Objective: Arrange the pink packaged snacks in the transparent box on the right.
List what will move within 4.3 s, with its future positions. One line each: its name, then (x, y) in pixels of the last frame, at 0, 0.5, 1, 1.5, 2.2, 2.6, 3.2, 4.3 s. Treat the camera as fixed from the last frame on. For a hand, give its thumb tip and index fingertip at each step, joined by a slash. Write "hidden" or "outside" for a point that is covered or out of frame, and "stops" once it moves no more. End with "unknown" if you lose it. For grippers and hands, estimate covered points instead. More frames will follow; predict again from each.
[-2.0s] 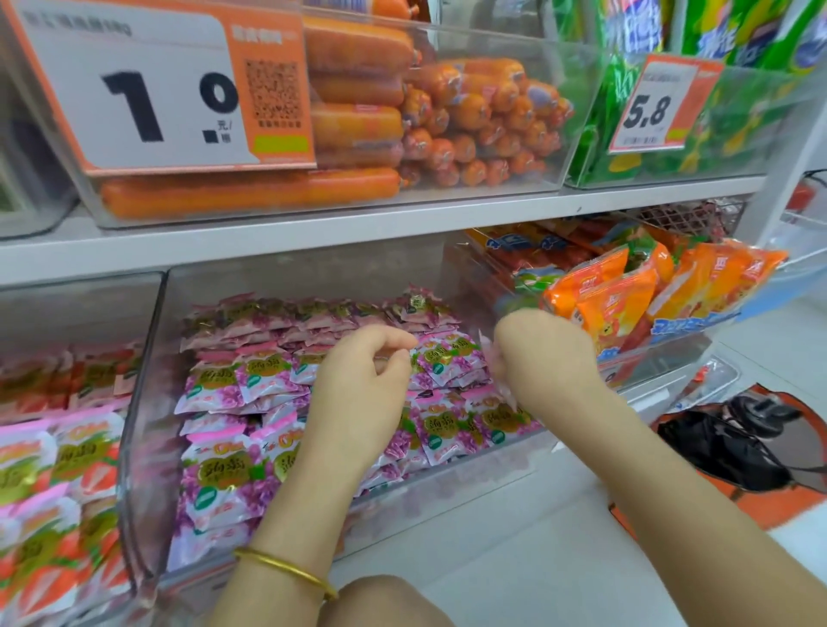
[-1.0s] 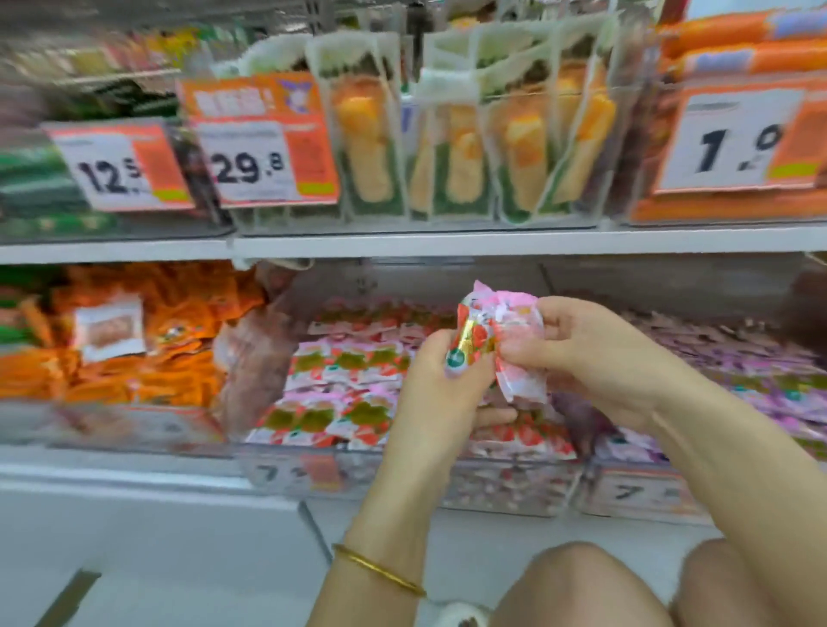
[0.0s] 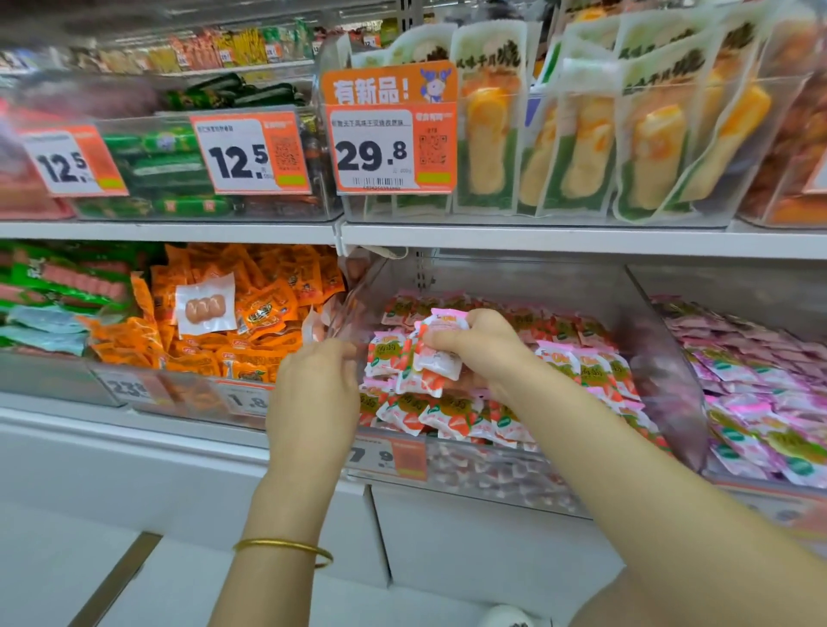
pink strawberry snack packets: (438, 346) (398, 357) (424, 370) (444, 403) hidden hidden hidden hidden
clear bin of pink-and-red strawberry snacks: (504, 394) (504, 394) (504, 394) (504, 394) (504, 394) (504, 394) (495, 389) (496, 359)
left hand: (336, 362)/(354, 360) (381, 384)/(372, 365) (382, 396)/(395, 389) (409, 391)/(419, 364) (486, 402)/(482, 367) (469, 406)/(463, 403) (427, 442)/(436, 438) (509, 405)/(487, 383)
right hand: (418, 335)/(446, 326) (381, 355)/(389, 358) (415, 335)/(423, 360) (443, 387)/(431, 388) (528, 378)/(542, 352) (575, 383)/(567, 378) (563, 465)/(589, 462) (545, 422)/(561, 418)

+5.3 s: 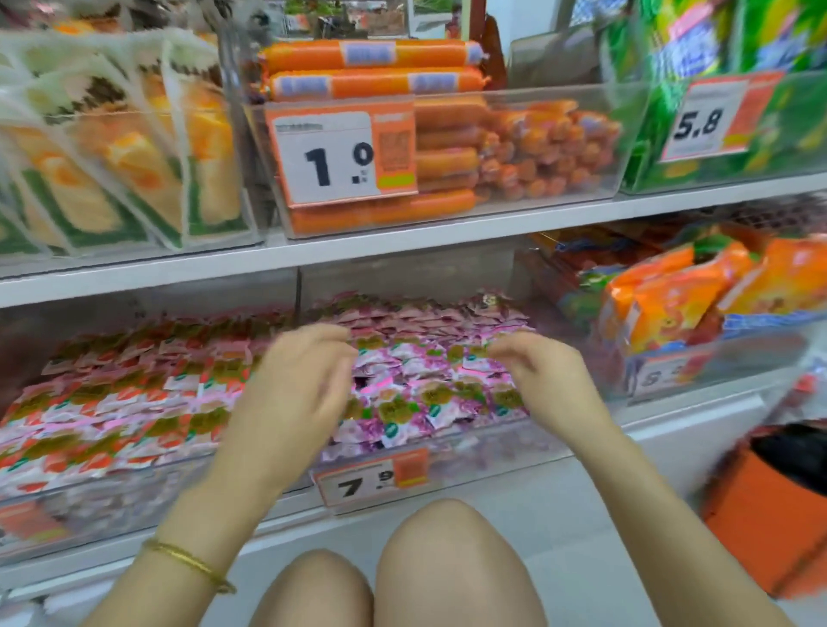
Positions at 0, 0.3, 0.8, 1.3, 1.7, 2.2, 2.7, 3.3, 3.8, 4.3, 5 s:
clear bin of pink-and-purple grape snacks: (426, 381) (426, 381) (426, 381) (426, 381) (426, 381) (426, 381) (426, 381) (426, 381) (426, 381) (440, 372) (431, 353)
left hand: (361, 359)/(366, 354) (405, 407)/(414, 383) (401, 348)/(392, 315) (426, 324)/(422, 294) (424, 322)/(419, 292) (472, 378)/(473, 386) (471, 400)/(467, 396) (465, 411)/(462, 405) (449, 410)/(450, 403) (390, 456)/(377, 453) (387, 436)/(377, 423)
right hand: (504, 366)/(483, 354) (419, 398)/(426, 387) (411, 359)/(404, 336) (488, 317)/(474, 308) (478, 311)/(463, 297) (533, 359)/(503, 349) (504, 398)/(488, 408) (489, 395)/(474, 409) (508, 395)/(483, 399) (477, 434)/(483, 434) (463, 404)/(473, 400)

